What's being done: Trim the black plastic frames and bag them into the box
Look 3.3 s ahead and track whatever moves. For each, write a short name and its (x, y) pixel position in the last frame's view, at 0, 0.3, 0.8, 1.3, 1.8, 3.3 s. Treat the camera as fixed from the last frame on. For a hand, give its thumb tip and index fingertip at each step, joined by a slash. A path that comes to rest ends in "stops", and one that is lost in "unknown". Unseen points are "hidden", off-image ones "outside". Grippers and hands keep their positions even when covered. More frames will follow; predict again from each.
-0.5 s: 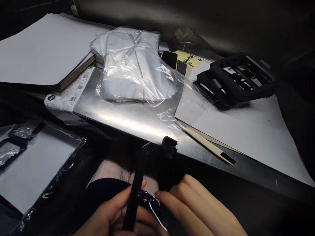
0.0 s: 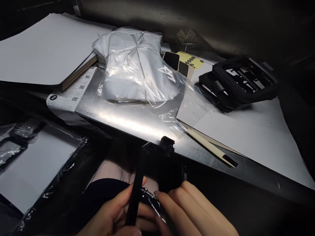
black plastic frame: (155, 190) (155, 189) (150, 193) (140, 200) (143, 201) (137, 186)
metal nail clipper: hidden hidden (242, 128) (235, 139) stops
cream-handled craft knife: (209, 146) (209, 146) (209, 146) (203, 145) (221, 178) (147, 209)
left hand: (141, 230)/(148, 177) (140, 225)/(149, 178) (117, 197)/(131, 169) (108, 194)/(122, 173) (111, 180)/(132, 171) (128, 192)/(137, 169)

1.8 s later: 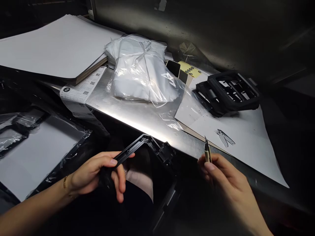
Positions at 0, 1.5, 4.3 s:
black plastic frame: (145, 178) (140, 168) (141, 166)
cream-handled craft knife: (208, 156) (155, 167) (197, 141)
left hand: (118, 161)/(137, 156) (134, 170)/(140, 156) (135, 170)/(134, 178)
right hand: (202, 159)/(200, 165) (175, 192)/(161, 161) unknown

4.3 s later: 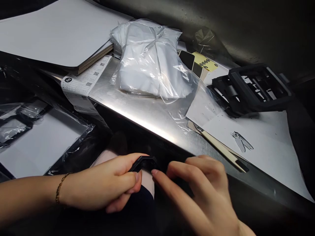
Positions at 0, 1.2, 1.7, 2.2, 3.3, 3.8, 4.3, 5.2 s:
black plastic frame: (148, 170) (147, 163) (150, 164) (147, 167) (147, 167) (147, 166) (147, 163) (129, 167)
cream-handled craft knife: (220, 148) (220, 148) (214, 141) (177, 175) (174, 175) (213, 131) (225, 136) (225, 136)
left hand: (141, 174)/(140, 183) (140, 165)/(135, 176) (142, 164)/(135, 177) (140, 171)/(139, 181) (140, 170)/(143, 158) (140, 167)/(138, 179) (140, 169)/(136, 180) (115, 171)/(123, 155)

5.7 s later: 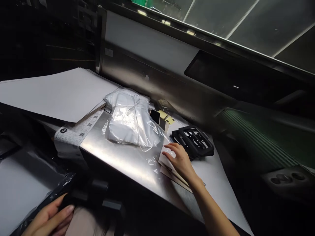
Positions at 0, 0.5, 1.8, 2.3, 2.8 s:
black plastic frame: (100, 221) (88, 213) outside outside outside
clear plastic bag: (158, 149) (154, 146) (127, 224) (121, 220) outside
right hand: (162, 151)/(162, 147) (162, 145)/(159, 146) (141, 210)/(137, 220) outside outside

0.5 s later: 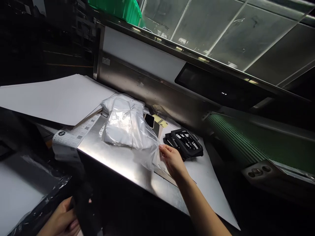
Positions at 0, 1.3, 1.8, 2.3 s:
black plastic frame: (86, 210) outside outside outside
clear plastic bag: (149, 147) (123, 223) (117, 221) outside
left hand: (95, 199)/(95, 206) (79, 233)/(86, 210) (95, 222)/outside (79, 230)/outside
right hand: (156, 146)/(153, 147) (136, 208)/(133, 218) outside outside

